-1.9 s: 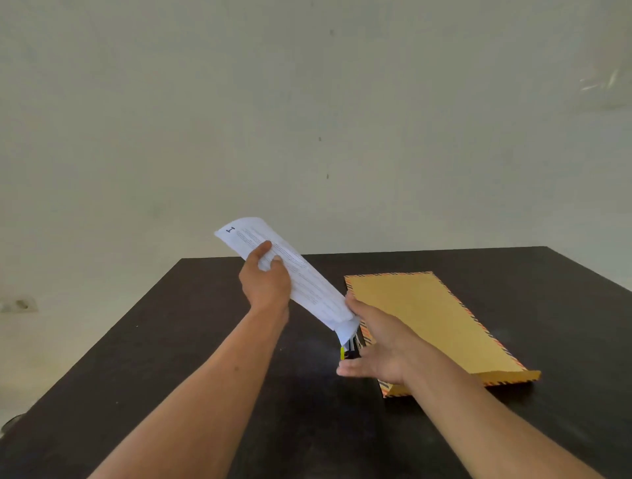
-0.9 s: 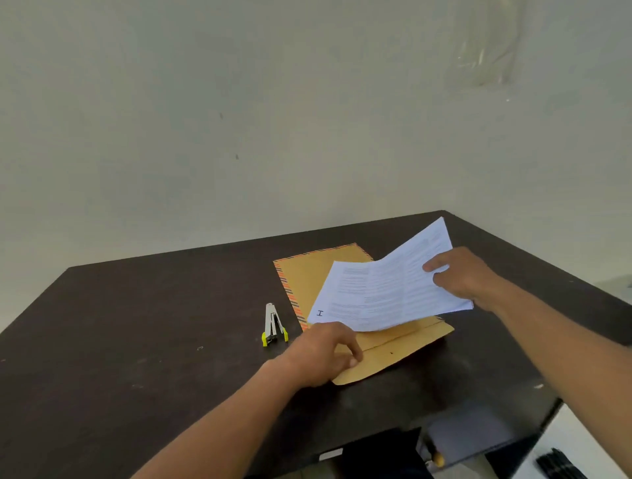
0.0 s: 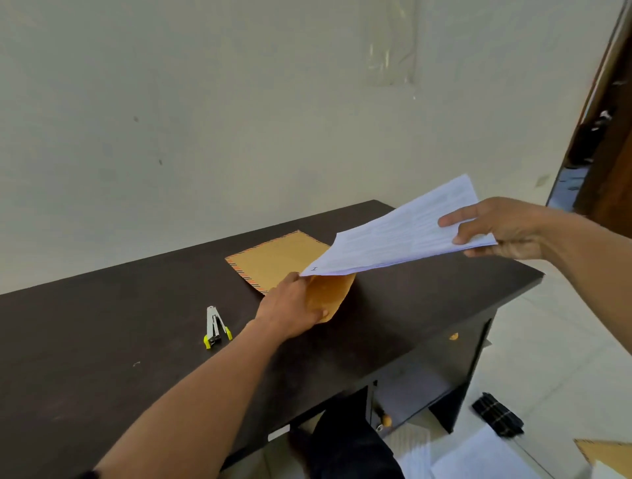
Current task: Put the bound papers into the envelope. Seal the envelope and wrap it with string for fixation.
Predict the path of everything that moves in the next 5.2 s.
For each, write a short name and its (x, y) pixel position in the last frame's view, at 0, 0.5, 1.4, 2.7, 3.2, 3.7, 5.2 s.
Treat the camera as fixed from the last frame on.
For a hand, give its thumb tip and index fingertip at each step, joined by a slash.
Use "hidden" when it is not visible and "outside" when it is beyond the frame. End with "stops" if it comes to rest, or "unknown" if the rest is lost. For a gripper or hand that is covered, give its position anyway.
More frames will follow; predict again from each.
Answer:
stapled white printed papers: (403, 235) (438, 286) (444, 295) (398, 317) (383, 321) (359, 324) hidden
brown airmail envelope with string closure: (291, 265) (310, 292) (361, 307) (376, 322) (389, 323) (389, 321) (330, 292)
left hand: (327, 311)/(311, 273) (344, 327)/(329, 274) (363, 336)/(344, 286) (374, 355)/(358, 292) (372, 365)/(359, 295) (372, 367)/(358, 297) (286, 327)/(279, 323)
right hand: (455, 246)/(439, 230) (504, 304)/(487, 287) (486, 319)/(474, 294) (418, 340)/(424, 308) (426, 318)/(418, 306) (392, 308)/(390, 307) (345, 332)/(353, 325)

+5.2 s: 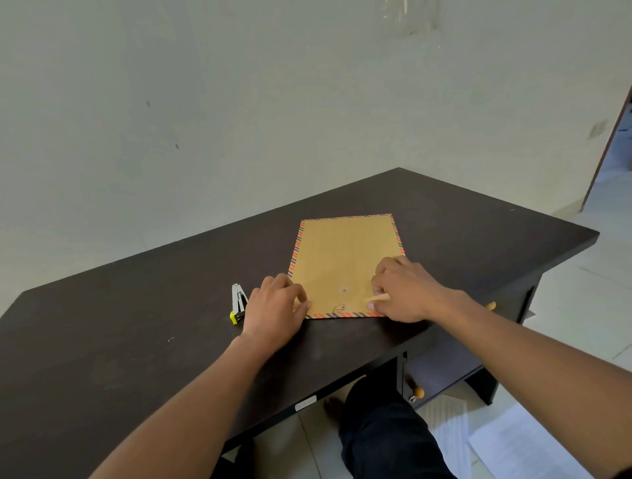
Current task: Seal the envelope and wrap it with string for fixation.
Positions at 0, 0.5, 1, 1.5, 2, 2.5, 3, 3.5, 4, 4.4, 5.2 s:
brown airmail envelope with string closure: (348, 262) (402, 267) (407, 350) (380, 362) (376, 357) (376, 362) (369, 359) (359, 354) (362, 357) (363, 362) (361, 369)
left hand: (309, 302)/(302, 298) (336, 301)/(323, 291) (308, 284)/(302, 279) (305, 287)/(309, 279) (304, 288)/(307, 281) (305, 292)/(316, 273) (306, 290)/(301, 268) (294, 276)/(291, 269) (298, 278)/(293, 273) (301, 280)/(294, 280) (298, 280)/(294, 279)
right hand: (369, 305)/(378, 298) (345, 291)/(359, 284) (338, 311)/(348, 301) (339, 264)/(334, 259) (343, 260)/(339, 269) (345, 261)/(341, 261) (331, 272)/(338, 266) (323, 245)/(326, 252) (325, 236)/(327, 242) (345, 233)/(345, 239) (365, 266)/(370, 274)

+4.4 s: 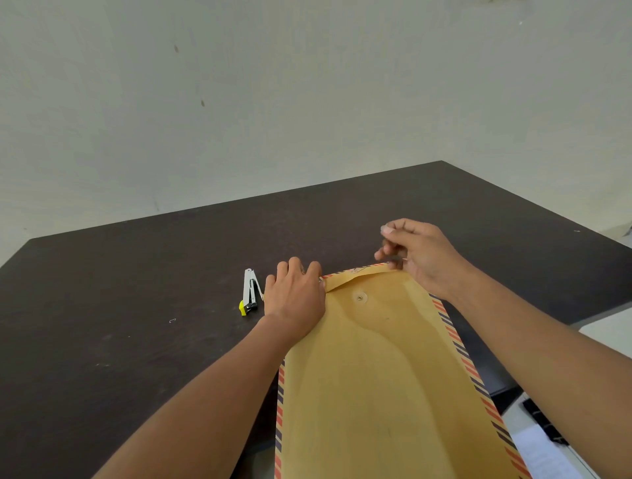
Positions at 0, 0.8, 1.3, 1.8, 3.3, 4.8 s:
left hand: (322, 276)/(314, 273) (319, 275)/(314, 273) (329, 288)/(338, 285) (338, 290)/(338, 284) (338, 292)/(353, 279) (336, 293)/(347, 284)
right hand: (383, 232)/(382, 239) (400, 274)/(406, 285) (381, 292)/(377, 296) (380, 290)/(389, 295) (360, 307)/(353, 311) (365, 276)/(371, 279)

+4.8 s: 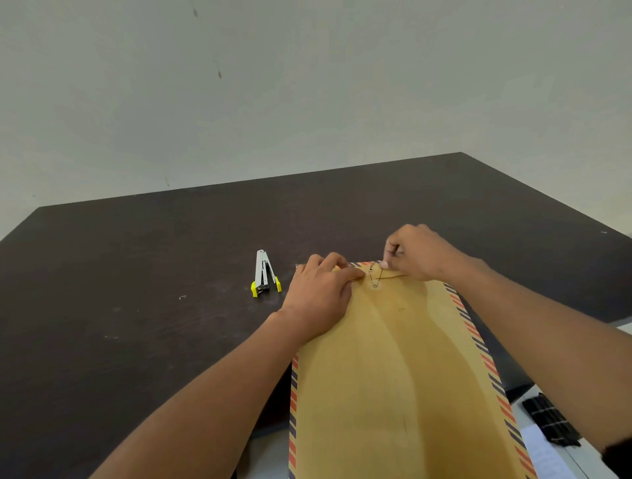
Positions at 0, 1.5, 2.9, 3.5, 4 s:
left hand: (351, 281)/(362, 272) (337, 280)/(362, 263) (339, 285)/(355, 279) (344, 289)/(366, 270) (337, 287)/(341, 266)
right hand: (381, 265)/(387, 268) (376, 296)/(368, 307) (367, 259)/(375, 265) (382, 259)/(388, 265) (356, 259)/(361, 263)

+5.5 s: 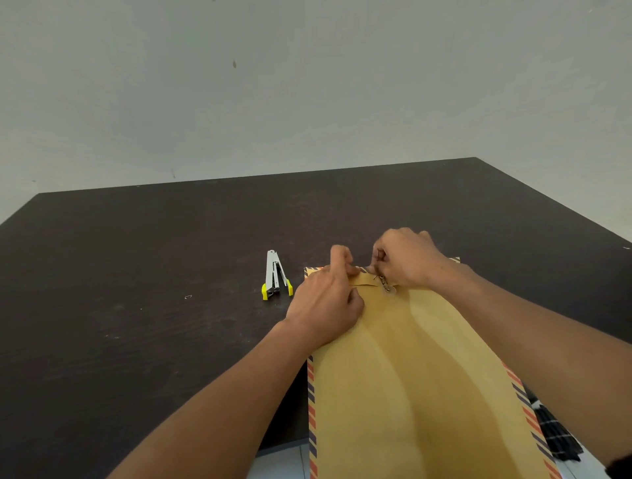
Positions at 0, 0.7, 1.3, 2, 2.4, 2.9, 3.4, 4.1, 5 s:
brown airmail envelope with string closure: (415, 377) (413, 380) (415, 376) (410, 381) (410, 366) (386, 302) (395, 306) (403, 333) (356, 271)
left hand: (353, 290)/(352, 266) (355, 289)/(348, 261) (355, 290)/(349, 258) (354, 288)/(359, 281) (356, 278)/(351, 261) (358, 289)/(354, 285) (325, 361)/(302, 361) (318, 462)/(308, 458) (194, 207)/(213, 187)
right hand: (373, 259)/(372, 268) (387, 274)/(399, 283) (366, 256)/(373, 265) (419, 271)/(423, 263) (434, 255)/(436, 264) (488, 244)/(480, 227) (518, 265)/(501, 261) (539, 316)/(527, 303) (496, 193)/(505, 181)

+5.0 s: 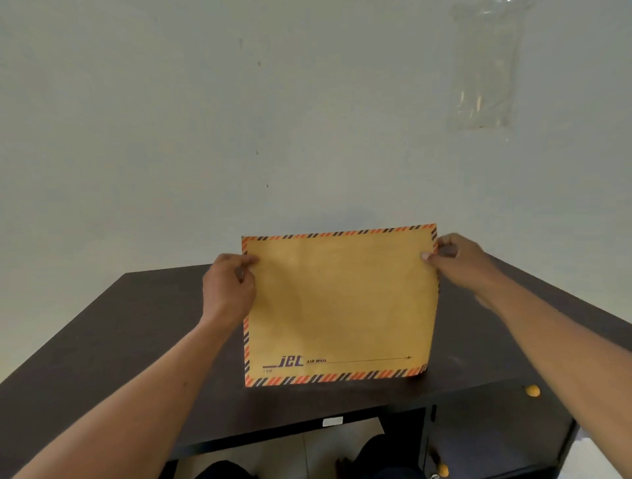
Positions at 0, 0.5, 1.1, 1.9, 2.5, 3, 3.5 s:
brown airmail envelope with string closure: (340, 306) (334, 337) (302, 265) (297, 277) (293, 271) stops
small white and yellow stapler: (293, 322) (293, 322) (293, 322) (293, 322) (293, 322) (293, 322) (258, 290)
left hand: (246, 267)/(256, 257) (272, 342)/(266, 324) (238, 258)/(245, 255) (261, 279)/(254, 269) (261, 277)/(254, 261) (258, 317)/(250, 299) (213, 305)/(207, 292)
right hand: (421, 255)/(429, 249) (393, 298)/(388, 297) (346, 241)/(347, 242) (325, 267)/(329, 259) (315, 262)/(319, 251) (279, 309)/(292, 298) (248, 295)/(264, 285)

